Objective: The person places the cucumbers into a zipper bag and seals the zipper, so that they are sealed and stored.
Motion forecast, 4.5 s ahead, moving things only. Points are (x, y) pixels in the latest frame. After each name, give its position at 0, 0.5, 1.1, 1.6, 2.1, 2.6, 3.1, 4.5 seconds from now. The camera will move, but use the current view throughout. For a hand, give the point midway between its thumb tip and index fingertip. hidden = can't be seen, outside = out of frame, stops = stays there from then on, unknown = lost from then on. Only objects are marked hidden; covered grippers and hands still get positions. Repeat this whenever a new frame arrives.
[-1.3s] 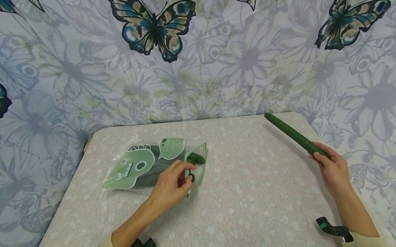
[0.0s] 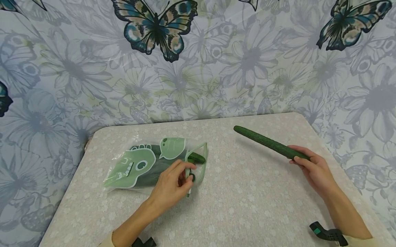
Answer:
long green cucumber: (271, 144) (263, 148) (253, 154) (242, 156) (233, 156) (221, 158) (208, 159) (189, 158)
right hand: (286, 152) (279, 154) (269, 157) (259, 158) (248, 157) (236, 157) (221, 156) (199, 157)

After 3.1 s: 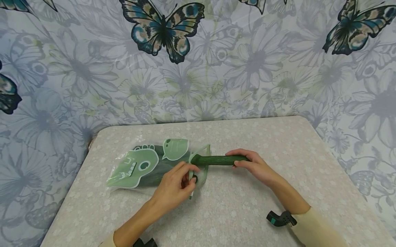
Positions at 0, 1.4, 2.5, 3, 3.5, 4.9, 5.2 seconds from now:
long green cucumber: (212, 161) (193, 160) (173, 158) hidden hidden hidden hidden
left hand: (192, 176) (193, 177) (194, 176) (193, 175) (193, 176) (201, 180) (199, 183)
right hand: (225, 158) (202, 159) (197, 160) (189, 161) (185, 162) (211, 176) (214, 183)

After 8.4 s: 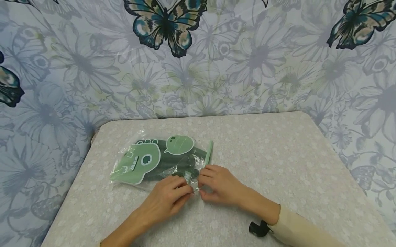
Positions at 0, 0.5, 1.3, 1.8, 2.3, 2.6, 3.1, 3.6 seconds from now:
left hand: (187, 194) (186, 189) (187, 193) (179, 183) (177, 181) (180, 180) (182, 183) (179, 183)
right hand: (196, 188) (200, 176) (199, 173) (202, 165) (203, 157) (203, 156) (205, 156) (205, 150)

